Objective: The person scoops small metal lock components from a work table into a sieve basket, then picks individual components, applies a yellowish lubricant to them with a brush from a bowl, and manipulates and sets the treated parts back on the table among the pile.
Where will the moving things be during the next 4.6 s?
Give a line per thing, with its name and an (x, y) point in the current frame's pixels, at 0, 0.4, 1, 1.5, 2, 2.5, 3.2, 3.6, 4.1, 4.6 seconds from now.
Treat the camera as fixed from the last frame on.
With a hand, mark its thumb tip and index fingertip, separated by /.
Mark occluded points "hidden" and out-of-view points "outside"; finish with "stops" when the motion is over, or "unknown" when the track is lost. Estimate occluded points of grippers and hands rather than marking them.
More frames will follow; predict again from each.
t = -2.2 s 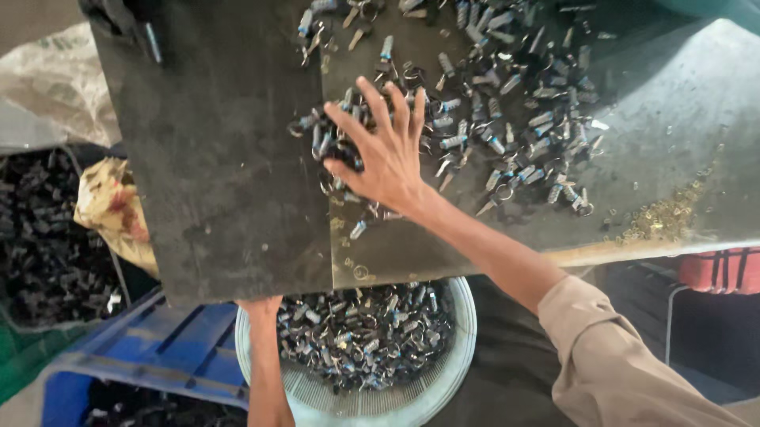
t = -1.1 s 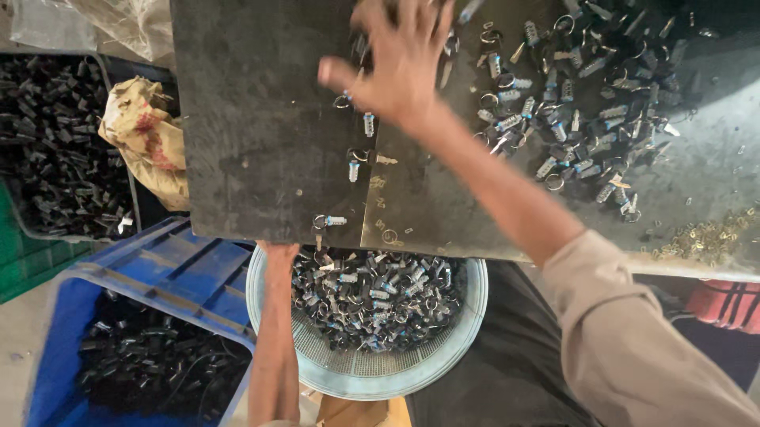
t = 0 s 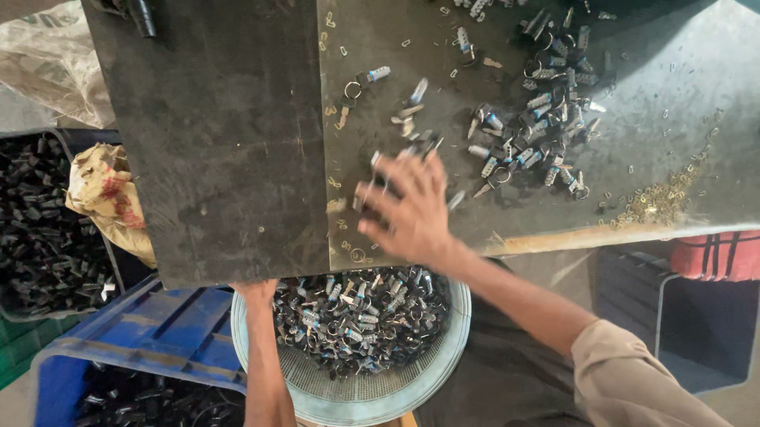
light blue sieve basket: (351, 326) (350, 324) (350, 320) (350, 324) (350, 325) (352, 322) (364, 325) (384, 331) (419, 360) (447, 390)
heap of lock cylinders with keys: (360, 318) (352, 321) (359, 318) (358, 318) (355, 321) (360, 315) (367, 311) (386, 315) (416, 348) (451, 375)
left hand: (278, 244)/(250, 223) (276, 243)/(256, 225) (276, 244)/(248, 224) (275, 245)/(251, 223) (274, 242)/(251, 224) (272, 249)/(255, 232) (278, 267)/(259, 268) (298, 283)/(280, 281) (318, 332)/(313, 338) (349, 358)/(342, 346)
right hand: (363, 226)/(365, 193) (366, 315)/(347, 275) (368, 7)/outside (371, 122)/(410, 58) (329, 312)/(324, 283) (391, 127)/(408, 91) (469, 301)/(478, 271) (489, 325)/(482, 310) (519, 359)/(512, 340) (544, 412)/(541, 386)

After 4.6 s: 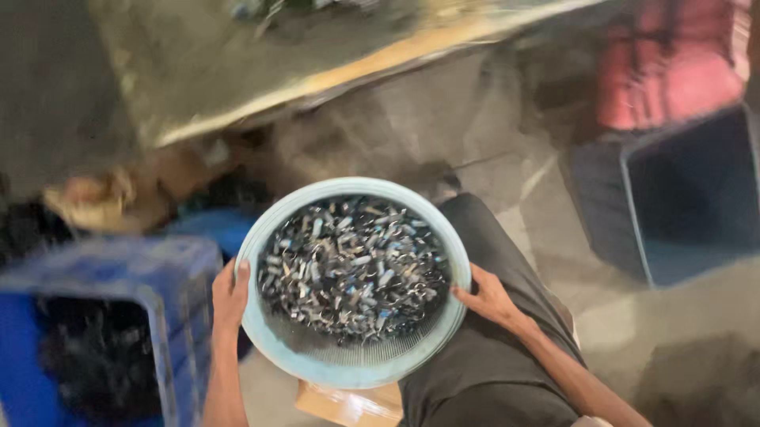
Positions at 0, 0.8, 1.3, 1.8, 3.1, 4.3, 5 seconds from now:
light blue sieve basket: (351, 282) (670, 322) outside outside outside outside outside
heap of lock cylinders with keys: (354, 268) (505, 216) (678, 306) outside outside outside outside
left hand: (244, 264)/(247, 259) (633, 177)/(607, 182) outside outside outside outside unknown
right hand: (456, 289)/(456, 267) outside/(759, 397) outside outside outside outside outside

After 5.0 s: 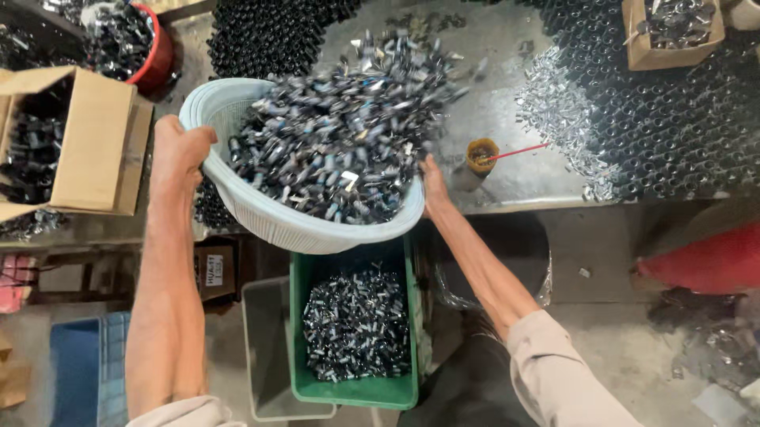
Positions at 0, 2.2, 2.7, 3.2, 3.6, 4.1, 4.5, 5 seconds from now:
light blue sieve basket: (303, 172) (283, 108) (295, 139) (291, 426) (227, 399) (261, 340) stops
heap of lock cylinders with keys: (344, 130) (434, 100) stops
left hand: (213, 134)/(196, 133) (117, 80)/(97, 94) (235, 270)/(206, 268) outside (258, 414)/(276, 405) (361, 339)/(364, 335) (353, 244)/(371, 245) (354, 215)/(343, 218)
right hand: (430, 144)/(405, 150) (378, 8)/(352, 37) (368, 144)/(366, 133) (435, 356)/(427, 349) (505, 338)/(496, 330) (550, 359)/(539, 346) (638, 335)/(614, 323) (726, 328)/(696, 327)

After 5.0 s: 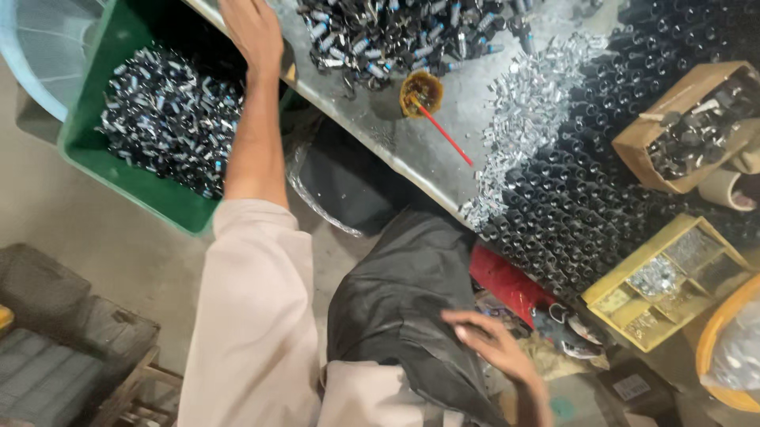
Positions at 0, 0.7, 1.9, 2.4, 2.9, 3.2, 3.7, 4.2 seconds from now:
heap of lock cylinders with keys: (404, 33) hidden outside (333, 33) stops
grey-blue lock cylinder with key: hidden hidden hidden hidden hidden (360, 136) (329, 150) (339, 145)

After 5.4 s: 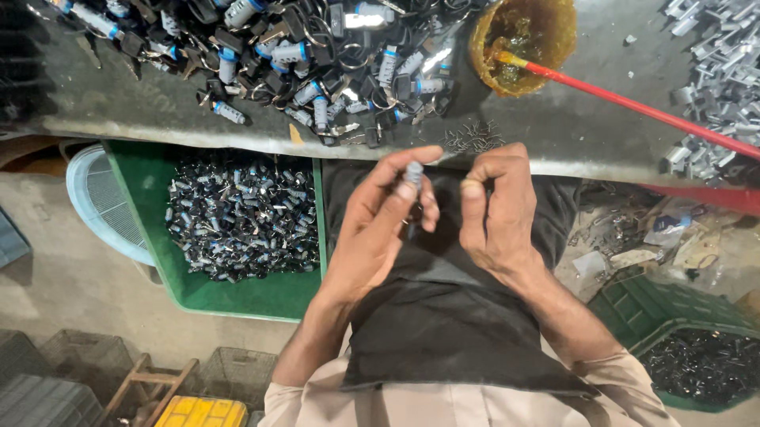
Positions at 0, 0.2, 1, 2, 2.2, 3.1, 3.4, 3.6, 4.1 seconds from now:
red-handled brush: (629, 104) (629, 104) (629, 104) (625, 94) (645, 99) (639, 77) stops
grey-blue lock cylinder with key: (412, 178) (425, 180) (432, 192) (461, 110) (465, 87) hidden hidden hidden hidden
grey-blue lock cylinder with key: (431, 85) (431, 85) (431, 85) (431, 85) (431, 85) (417, 60) (373, 94) (407, 155) (436, 184)
left hand: (413, 187)/(430, 162) (422, 192)/(431, 169) (424, 199)/(438, 184) (434, 124)/(448, 116) (433, 102)/(452, 98) (422, 102)/(422, 77) (395, 109)/(369, 76) (397, 176)/(401, 141) (429, 198)/(444, 176)
right hand: (469, 178)/(478, 174) (446, 186)/(460, 176) (447, 202)/(459, 194) (626, 97)/(647, 87) (701, 103)/(693, 95) (430, 164)/(425, 142) (453, 169)/(463, 163) (478, 167)/(487, 163) (453, 194)/(465, 185)

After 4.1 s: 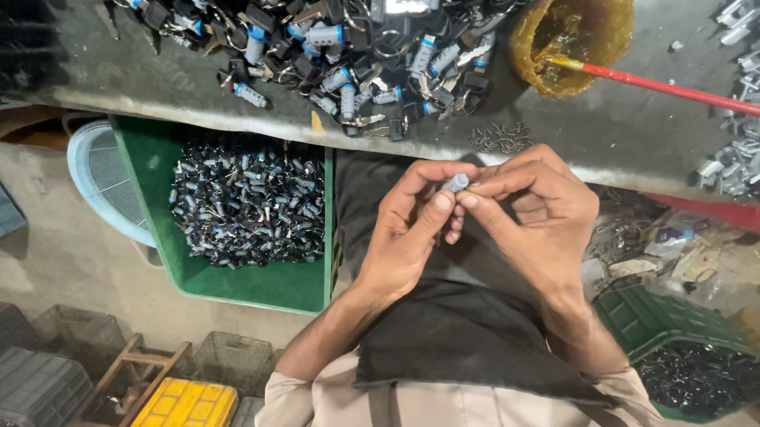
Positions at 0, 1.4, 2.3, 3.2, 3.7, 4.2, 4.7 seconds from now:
red-handled brush: (659, 87) (659, 87) (659, 87) (659, 87) (659, 87) (705, 109) (712, 78)
grey-blue lock cylinder with key: (444, 59) (444, 59) (441, 70) (463, 183) (487, 177) (520, 93) (407, 208)
left hand: (447, 199)/(463, 177) (248, 194)/(253, 198) (425, 82)/(424, 67) (452, 194)/(459, 175) (461, 191)/(471, 170) (488, 109)/(510, 101) (409, 193)/(433, 182)
right hand: (471, 197)/(485, 189) (488, 176)/(493, 141) (507, 163)/(512, 154) (476, 197)/(490, 190) (611, 166)/(670, 134) outside (624, 156)/(628, 138)

